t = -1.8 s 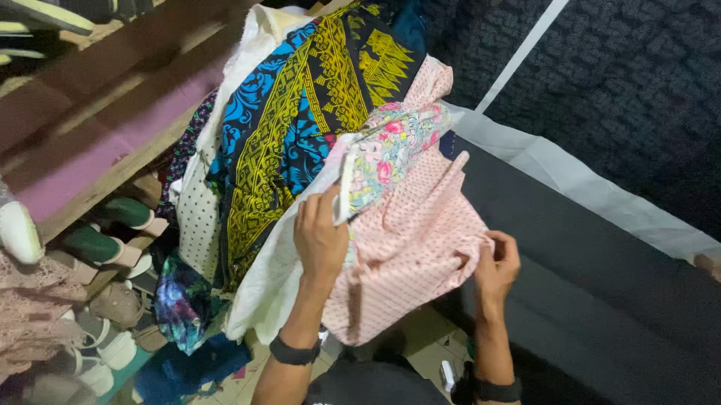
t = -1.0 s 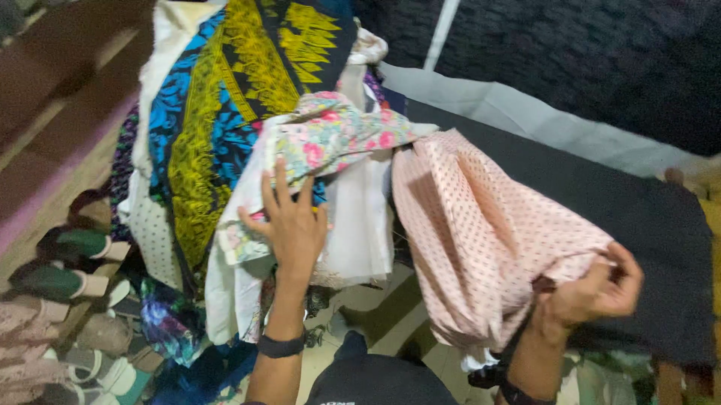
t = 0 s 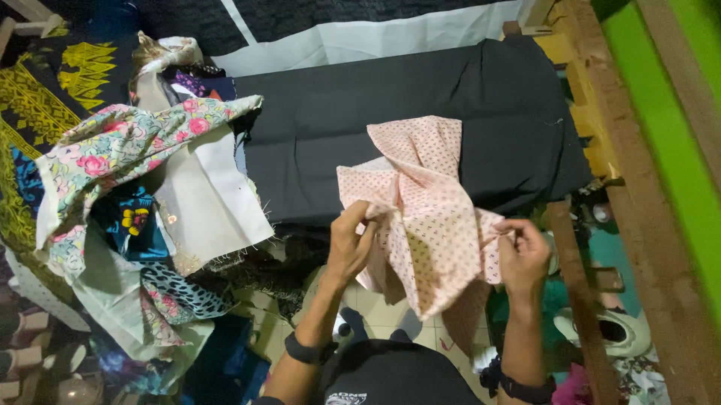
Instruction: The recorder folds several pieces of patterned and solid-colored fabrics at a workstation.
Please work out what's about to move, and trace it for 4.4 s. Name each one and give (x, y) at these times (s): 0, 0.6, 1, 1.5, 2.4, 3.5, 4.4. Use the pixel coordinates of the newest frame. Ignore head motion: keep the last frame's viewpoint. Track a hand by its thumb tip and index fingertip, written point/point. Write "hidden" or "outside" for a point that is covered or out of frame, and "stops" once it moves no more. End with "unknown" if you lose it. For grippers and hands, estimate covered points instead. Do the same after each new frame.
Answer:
pink dotted fabric: (422, 219) (395, 235) (367, 297) (383, 303) (331, 295) (335, 291) (361, 284)
left hand: (376, 220)/(374, 215) (384, 282)/(388, 269) (326, 320)/(323, 255) (299, 299)/(304, 294) (328, 276)/(316, 279) (321, 269)/(322, 259) (325, 265)/(326, 254)
right hand: (502, 234)/(499, 225) (388, 321)/(388, 254) (394, 312)/(381, 303) (444, 300)/(433, 283) (393, 276)/(380, 256) (393, 265)/(380, 252) (425, 263)/(416, 250)

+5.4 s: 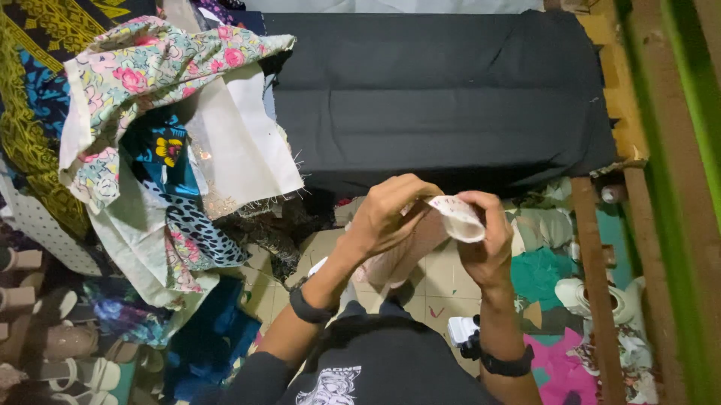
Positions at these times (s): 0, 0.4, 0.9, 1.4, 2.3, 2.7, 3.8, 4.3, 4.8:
pink dotted fabric: (426, 236) (424, 228) (418, 239) (380, 223) (413, 250) (418, 235) (488, 233) (460, 240) (387, 246)
left hand: (436, 209)/(437, 195) (420, 197)/(426, 186) (441, 229)/(445, 193) (326, 171)/(337, 157) (438, 219)/(431, 179) (400, 200)/(411, 189) (369, 209)/(369, 198) (326, 222)/(331, 210) (403, 214)/(399, 196)
right hand: (453, 213)/(465, 196) (479, 205)/(469, 184) (461, 206)/(461, 198) (441, 249)/(439, 243) (435, 218)/(437, 205) (454, 210)/(461, 194) (684, 224)/(652, 232) (648, 200)/(632, 221) (427, 222)/(418, 203)

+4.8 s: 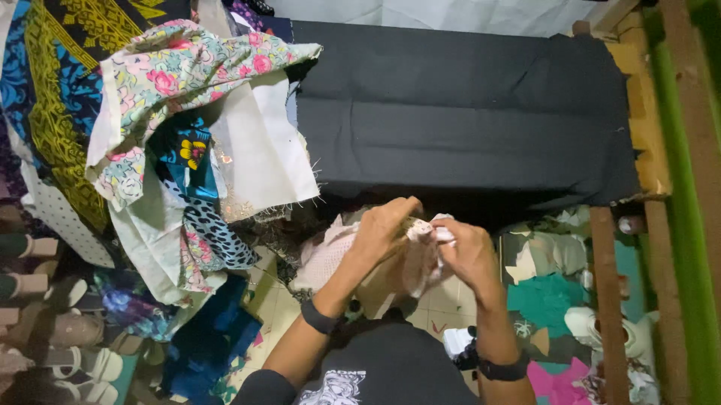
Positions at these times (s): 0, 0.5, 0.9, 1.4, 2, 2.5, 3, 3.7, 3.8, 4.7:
pink dotted fabric: (400, 261) (415, 242) (430, 237) (435, 238) (447, 235) (461, 232) (444, 235) (452, 246) (452, 246) (448, 265)
left hand: (419, 230)/(416, 212) (398, 225)/(409, 212) (416, 228)/(416, 211) (397, 216)/(401, 205) (399, 211)/(396, 210) (425, 230)/(426, 204) (405, 186)/(396, 188) (419, 229)/(418, 211) (420, 226)/(415, 209) (432, 246)/(439, 227)
right hand: (443, 240)/(435, 220) (452, 220)/(462, 204) (457, 222)/(453, 203) (497, 222)/(493, 202) (518, 214)/(512, 195) (509, 203)/(510, 189) (490, 212)/(490, 205) (512, 210)/(514, 208) (512, 210)/(511, 212) (481, 243)/(485, 238)

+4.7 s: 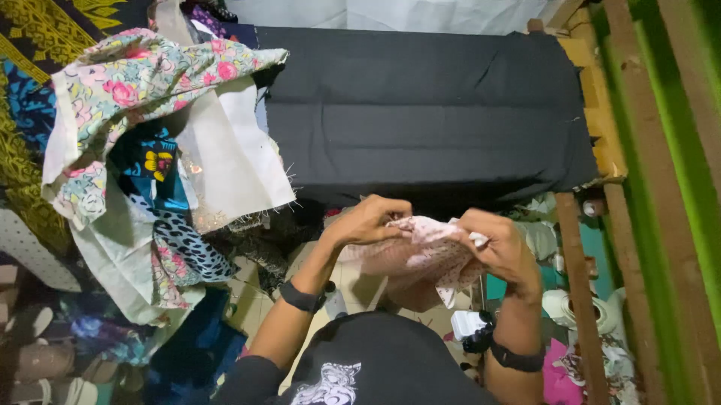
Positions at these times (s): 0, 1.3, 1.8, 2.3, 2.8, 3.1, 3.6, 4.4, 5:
pink dotted fabric: (422, 256) (403, 261) (347, 228) (404, 264) (361, 222) (330, 221) (389, 248) (393, 234) (389, 221)
left hand: (407, 241)/(412, 222) (408, 223)/(421, 209) (234, 139)/(229, 142) (397, 227)/(400, 214) (289, 163)/(298, 152) (187, 149)/(192, 137) (406, 242)/(411, 227) (303, 178)/(310, 167) (285, 181)/(291, 184)
right hand: (451, 232)/(455, 227) (432, 243)/(430, 230) (439, 250)/(438, 250) (428, 224)/(423, 217) (418, 272)/(413, 258) (439, 257)/(435, 249) (425, 234)/(418, 225) (480, 245)/(474, 239) (513, 223)/(512, 219)

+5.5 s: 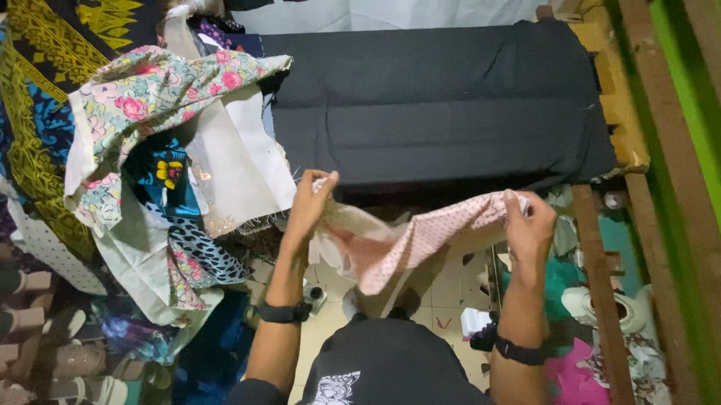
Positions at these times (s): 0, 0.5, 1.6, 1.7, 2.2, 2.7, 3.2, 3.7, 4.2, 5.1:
pink dotted fabric: (400, 242) (409, 247) (391, 276) (392, 277) (397, 285) (396, 238) (409, 214) (371, 212) (355, 222) (377, 207)
left hand: (335, 177)/(329, 179) (357, 204)/(367, 194) (419, 256)/(425, 250) (423, 253)/(425, 248) (427, 275)/(448, 260) (405, 173)/(408, 166) (363, 159)/(364, 158) (283, 156)/(265, 155) (216, 167)/(205, 172) (190, 173)/(185, 181)
right hand: (507, 193)/(509, 196) (490, 241)/(484, 239) (439, 263)/(433, 256) (439, 259)/(434, 252) (430, 272)/(448, 197) (400, 240)/(416, 213) (439, 219)/(441, 200) (467, 224)/(460, 213) (499, 226)/(494, 208) (570, 201)/(583, 194)

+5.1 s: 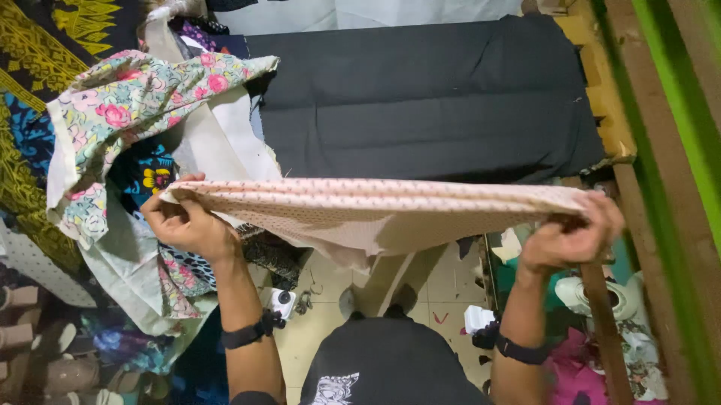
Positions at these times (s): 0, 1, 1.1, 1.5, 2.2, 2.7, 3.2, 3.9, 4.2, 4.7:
pink dotted fabric: (372, 211) (381, 232) (379, 222) (377, 212) (397, 208) (403, 213) (405, 229) (395, 225) (409, 229) (404, 241)
left hand: (179, 184)/(174, 192) (193, 212)/(187, 221) (227, 183)/(216, 185) (245, 183)/(236, 185) (381, 183)/(375, 180) (398, 211)/(400, 201) (387, 232)/(400, 215) (312, 205)/(311, 192) (307, 206)/(316, 168) (321, 210)/(322, 195)
right hand: (564, 198)/(576, 191) (583, 222)/(581, 224) (548, 199)/(550, 203) (510, 202)/(519, 192) (421, 197)/(416, 192) (413, 220)/(410, 210) (407, 235)/(416, 221) (479, 230)/(486, 221) (503, 248)/(519, 249) (495, 248)/(502, 231)

